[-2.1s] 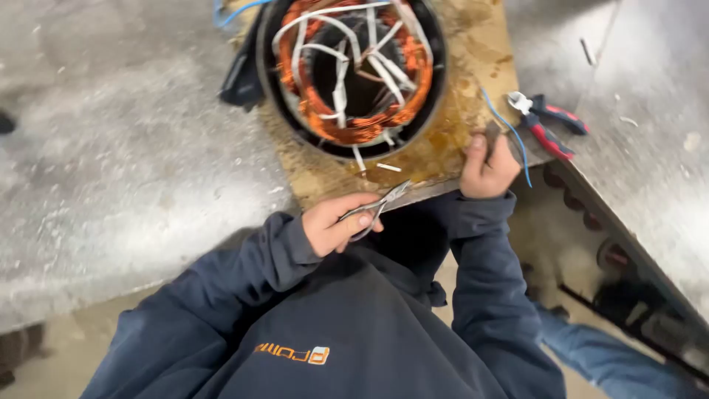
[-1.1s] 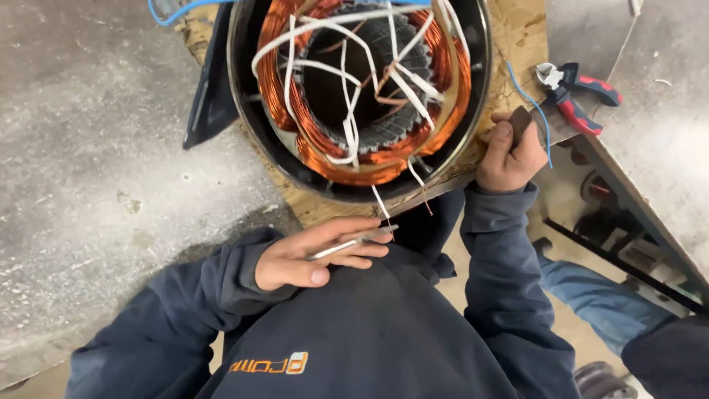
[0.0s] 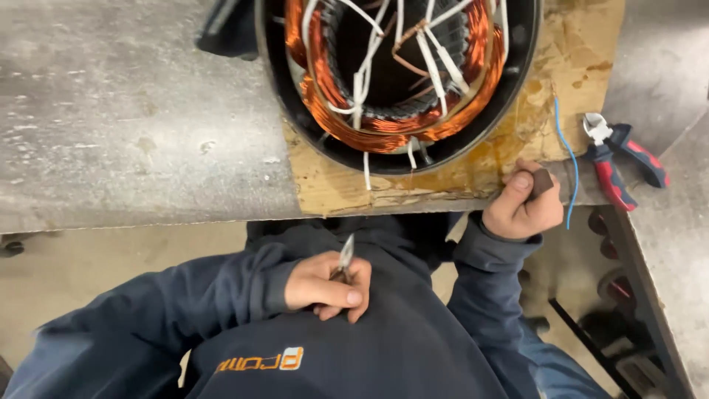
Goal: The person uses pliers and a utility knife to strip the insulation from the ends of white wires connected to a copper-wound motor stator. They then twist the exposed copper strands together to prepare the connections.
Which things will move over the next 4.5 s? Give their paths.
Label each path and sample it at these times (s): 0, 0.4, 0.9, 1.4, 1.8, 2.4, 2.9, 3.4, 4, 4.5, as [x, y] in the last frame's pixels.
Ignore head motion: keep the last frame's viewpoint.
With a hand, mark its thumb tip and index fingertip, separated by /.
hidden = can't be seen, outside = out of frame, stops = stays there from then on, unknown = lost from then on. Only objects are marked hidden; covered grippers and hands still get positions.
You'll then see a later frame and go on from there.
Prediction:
small metal needle-nose pliers: [343, 264] [347, 242] [387, 211] [389, 209] [386, 209] [388, 210] [387, 214] [386, 210] [386, 208] [380, 213]
flat metal knife blade: [539, 182] [550, 179] [557, 169] [557, 167] [557, 168] [556, 167] [555, 166] [554, 165] [554, 165] [560, 174]
white-sleeved copper lead wire: [367, 172] [367, 172] [367, 172] [367, 172] [367, 172] [367, 172] [367, 172] [383, 172] [395, 170] [398, 173]
left hand: [357, 297]/[349, 309] [342, 251]/[371, 239] [361, 220]/[401, 200] [367, 210]/[388, 210] [372, 212]/[391, 203] [378, 209]/[387, 202] [370, 216]/[387, 205] [370, 214]/[394, 204] [371, 210]/[372, 208] [390, 244]/[364, 219]
right hand: [526, 171]/[525, 164] [534, 167]/[530, 159] [541, 161]/[537, 154] [540, 160]/[537, 149] [540, 160]/[536, 152] [539, 159]/[535, 150] [539, 158]/[536, 149] [539, 158]/[535, 149] [538, 158]/[535, 149] [546, 167]/[543, 157]

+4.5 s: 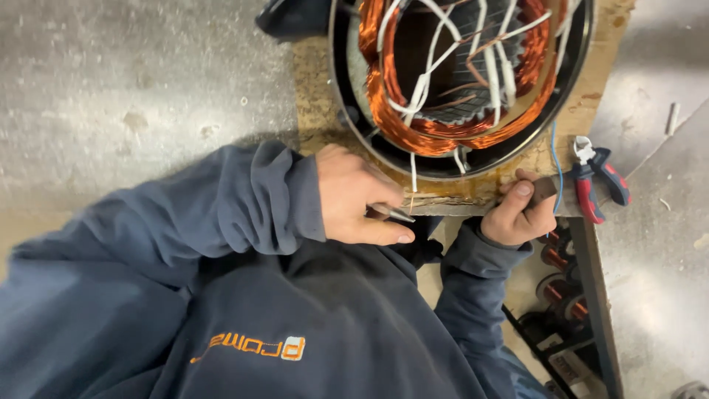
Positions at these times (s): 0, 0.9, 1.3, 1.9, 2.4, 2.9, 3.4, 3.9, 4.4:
small metal needle-nose pliers: [391, 212] [392, 209] [392, 207] [398, 205] [404, 202] [405, 201] [386, 213] [353, 212] [353, 208]
flat metal knife blade: [542, 190] [433, 190] [416, 212] [418, 189] [401, 202] [406, 199] [442, 238] [396, 202] [394, 199]
white-sleeved copper lead wire: [413, 174] [427, 168] [428, 171] [432, 169] [435, 169] [438, 166] [425, 180] [379, 179] [380, 175]
left hand: [402, 242]/[373, 216] [397, 236]/[390, 211] [399, 234]/[393, 208] [399, 233]/[395, 207] [406, 225]/[393, 204] [408, 221]/[391, 199] [394, 231]/[384, 214] [365, 242]/[357, 221] [365, 239]/[359, 219]
right hand: [532, 182]/[526, 173] [426, 205]/[458, 202] [416, 217]/[449, 215] [420, 204]/[453, 206] [438, 218]/[452, 217] [433, 213]/[463, 215] [434, 239]/[440, 226] [389, 204]/[401, 199] [391, 202]/[407, 198]

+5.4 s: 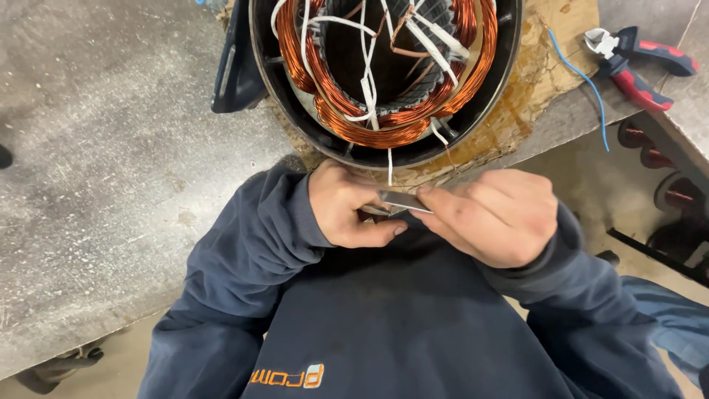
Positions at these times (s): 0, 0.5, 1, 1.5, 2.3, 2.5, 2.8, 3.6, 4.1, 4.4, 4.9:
small metal needle-nose pliers: [373, 212] [370, 212] [366, 219] [363, 221] [366, 221] [364, 223] [383, 221] [382, 214] stops
flat metal knife blade: [403, 201] [400, 209] [434, 197] [384, 213] [386, 211] [416, 218] [432, 196] [399, 208] [409, 198] [410, 188] [407, 216]
left hand: [395, 229]/[406, 204] [394, 226]/[407, 204] [395, 255]/[371, 252] [385, 267]/[369, 264] [390, 266]/[373, 261] [392, 262]/[368, 258] [408, 254]/[377, 248] [406, 249]/[367, 235] [407, 246]/[368, 232] stops
right hand: [426, 203]/[431, 185] [428, 213]/[435, 198] [422, 190]/[439, 180] [390, 208]/[388, 192] [392, 202]/[390, 189] [415, 216]/[418, 203] [433, 213]/[449, 177] [422, 209]/[420, 192] [428, 212]/[429, 194] [430, 212]/[432, 190] [422, 216]/[436, 205]

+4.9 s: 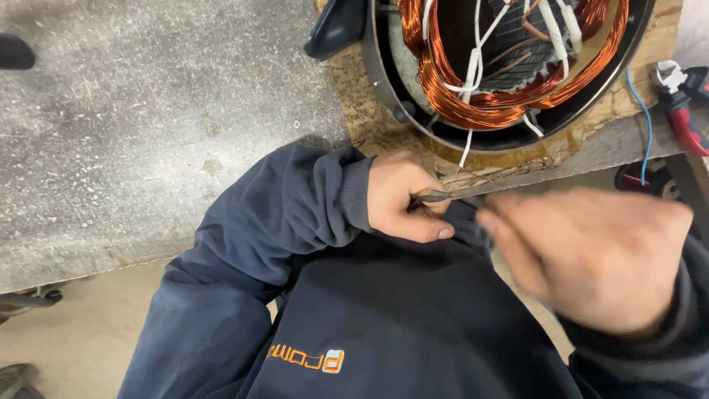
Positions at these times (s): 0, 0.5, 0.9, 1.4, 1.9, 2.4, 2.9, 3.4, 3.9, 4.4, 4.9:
small metal needle-nose pliers: [429, 197] [431, 199] [430, 197] [439, 197] [455, 193] [459, 192] [454, 194] [431, 207] [410, 199] [406, 208] [404, 214]
flat metal knife blade: [471, 204] [477, 195] [481, 179] [550, 197] [479, 169] [473, 157] [467, 174] [519, 254] [428, 180] [403, 187] [427, 169]
white-sleeved copper lead wire: [466, 150] [468, 152] [465, 150] [477, 150] [492, 146] [497, 141] [493, 147] [467, 165] [444, 156] [442, 157] [438, 157]
left hand: [445, 235]/[409, 215] [447, 238]/[412, 217] [446, 236]/[410, 217] [444, 226]/[427, 210] [450, 210]/[431, 193] [449, 213]/[434, 195] [447, 216]/[434, 198] [438, 229]/[424, 210] [424, 230]/[401, 211] [419, 257]/[398, 250] [395, 274]/[387, 270]
right hand: [487, 207]/[508, 198] [497, 204]/[515, 198] [495, 200]/[517, 201] [553, 222]/[559, 200] [507, 190]/[502, 165] [512, 186]/[499, 160] [499, 202]/[496, 176] [520, 285]/[525, 240] [439, 196]/[439, 173] [424, 200]/[425, 174] [434, 182]/[435, 162]

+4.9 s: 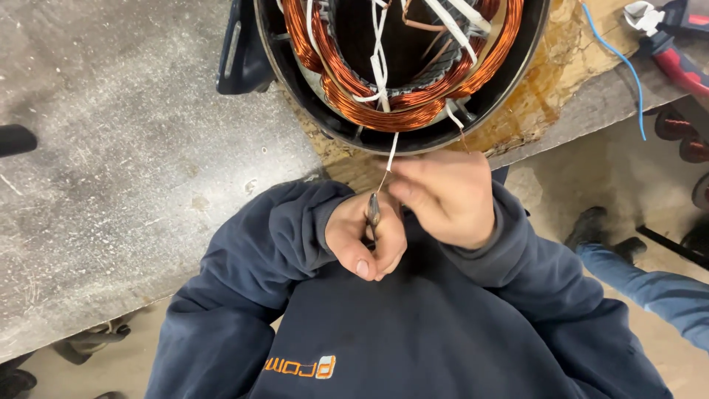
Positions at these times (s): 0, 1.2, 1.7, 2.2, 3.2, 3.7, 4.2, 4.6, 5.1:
small metal needle-nose pliers: [372, 214] [373, 204] [380, 201] [383, 201] [384, 197] [375, 203] [376, 208] [394, 252] [373, 176]
flat metal knife blade: [382, 166] [404, 181] [399, 179] [446, 203] [415, 190] [392, 194] [415, 227] [434, 254] [499, 204]
white-sleeved copper lead wire: [392, 152] [394, 149] [404, 146] [416, 152] [416, 144] [399, 147] [398, 151] [422, 150] [413, 157]
left hand: [367, 276]/[365, 271] [393, 247]/[369, 236] [398, 228]/[373, 208] [401, 240]/[375, 220] [401, 247]/[372, 226] [401, 255]/[377, 233] [405, 264]/[392, 244] [411, 296]/[394, 268] [422, 181]/[445, 189]
right hand: [393, 177]/[389, 158] [416, 206]/[402, 178] [425, 202]/[416, 175] [480, 229]/[451, 192] [438, 202]/[429, 182] [419, 194]/[412, 169] [421, 197]/[409, 168] [454, 251]/[452, 252] [492, 202]/[486, 189]

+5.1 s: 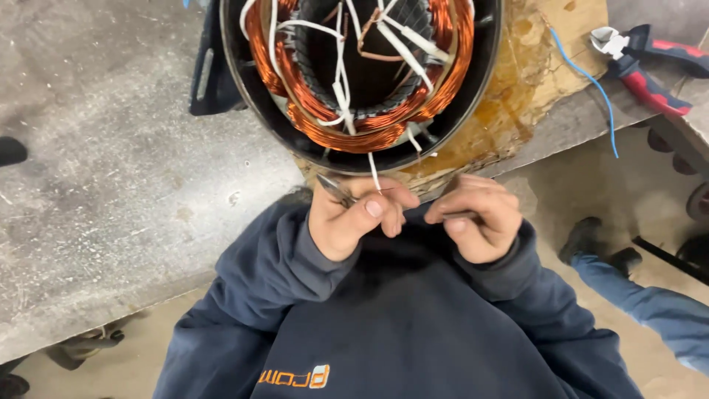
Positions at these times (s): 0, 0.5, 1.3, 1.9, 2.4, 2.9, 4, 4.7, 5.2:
small metal needle-nose pliers: [337, 192] [327, 270] [377, 235] [323, 209] [303, 223] [335, 223] [315, 214] stops
flat metal knife blade: [459, 216] [513, 203] [443, 193] [442, 201] [506, 197] [432, 169] [443, 212] [440, 200] [455, 224]
white-sleeved copper lead wire: [374, 173] [383, 181] [380, 166] [374, 165] [374, 172] [358, 161] [377, 155] [383, 154] [366, 166]
left hand: [381, 196]/[407, 202] [369, 262]/[371, 271] [378, 224]/[360, 202] [347, 190]/[347, 175] [340, 206]/[340, 181] [362, 199]/[359, 171] [353, 194]/[357, 177] [360, 198]/[365, 177] [356, 194]/[357, 169]
right hand: [452, 214]/[447, 201] [469, 219]/[477, 203] [391, 188]/[402, 170] [395, 177]/[409, 173] [464, 208]/[482, 193] [417, 195]/[401, 189] [394, 217]/[404, 175] [392, 202]/[409, 167] [404, 206]/[413, 188]

